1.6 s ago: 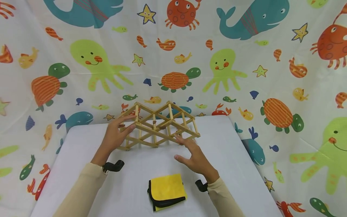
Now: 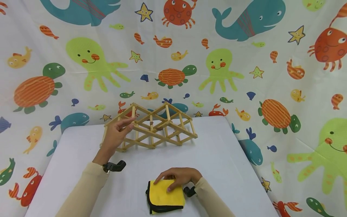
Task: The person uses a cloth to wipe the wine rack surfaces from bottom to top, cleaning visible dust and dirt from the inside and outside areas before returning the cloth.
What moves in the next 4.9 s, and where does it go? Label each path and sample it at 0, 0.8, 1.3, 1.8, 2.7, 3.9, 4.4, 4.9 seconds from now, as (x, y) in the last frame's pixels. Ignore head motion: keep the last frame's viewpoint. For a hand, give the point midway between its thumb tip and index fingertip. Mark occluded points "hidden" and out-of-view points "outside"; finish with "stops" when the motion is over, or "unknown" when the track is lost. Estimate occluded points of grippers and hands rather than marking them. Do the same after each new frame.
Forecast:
yellow cloth with black trim: (165, 196) (162, 186) (166, 145) (173, 131) (200, 139) (208, 145) (175, 137) (145, 137)
right hand: (157, 189) (156, 182) (164, 140) (170, 125) (199, 133) (207, 141) (173, 135) (143, 133)

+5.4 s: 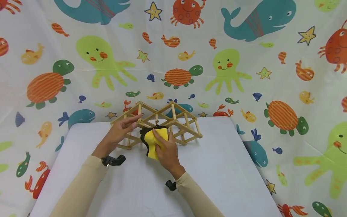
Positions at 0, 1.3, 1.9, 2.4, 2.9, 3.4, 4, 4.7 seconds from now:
yellow cloth with black trim: (154, 142) (177, 152) (185, 155) (183, 153) (176, 152) (151, 150) (128, 148) (141, 151)
left hand: (136, 120) (136, 120) (135, 120) (141, 115) (139, 116) stops
right hand: (150, 137) (175, 146) (182, 148) (182, 148) (174, 149) (149, 147) (125, 145) (137, 147)

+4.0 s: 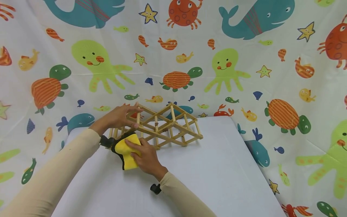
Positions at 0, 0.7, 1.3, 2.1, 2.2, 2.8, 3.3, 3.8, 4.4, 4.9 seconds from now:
yellow cloth with black trim: (127, 151) (141, 154) (133, 152) (161, 162) (161, 162) (177, 146) (189, 142) (171, 139) (171, 140) (155, 155)
right hand: (124, 148) (137, 149) (131, 148) (159, 155) (160, 155) (176, 143) (189, 138) (170, 134) (170, 136) (153, 149)

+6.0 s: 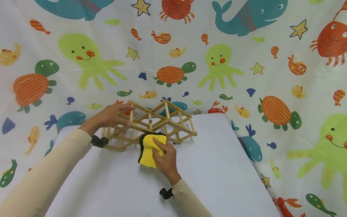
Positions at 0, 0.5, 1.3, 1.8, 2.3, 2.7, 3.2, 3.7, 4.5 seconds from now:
yellow cloth with black trim: (152, 150) (138, 152) (137, 152) (126, 158) (122, 165) (124, 151) (122, 139) (121, 141) (106, 150)
right hand: (149, 145) (136, 147) (133, 148) (122, 152) (117, 158) (120, 147) (120, 134) (119, 134) (102, 143)

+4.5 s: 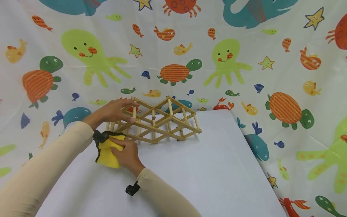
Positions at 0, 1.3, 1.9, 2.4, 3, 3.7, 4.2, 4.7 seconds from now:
yellow cloth with black trim: (111, 150) (107, 154) (110, 156) (134, 161) (170, 148) (172, 148) (171, 144) (178, 140)
right hand: (106, 144) (103, 148) (106, 152) (131, 155) (167, 144) (172, 141) (174, 137) (177, 136)

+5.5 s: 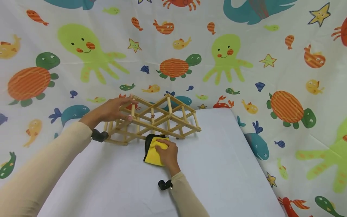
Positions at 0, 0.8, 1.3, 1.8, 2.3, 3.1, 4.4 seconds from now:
yellow cloth with black trim: (156, 149) (166, 149) (195, 141) (188, 144) (187, 146) (198, 120) (171, 101)
right hand: (153, 143) (164, 144) (195, 138) (188, 138) (185, 141) (199, 114) (168, 101)

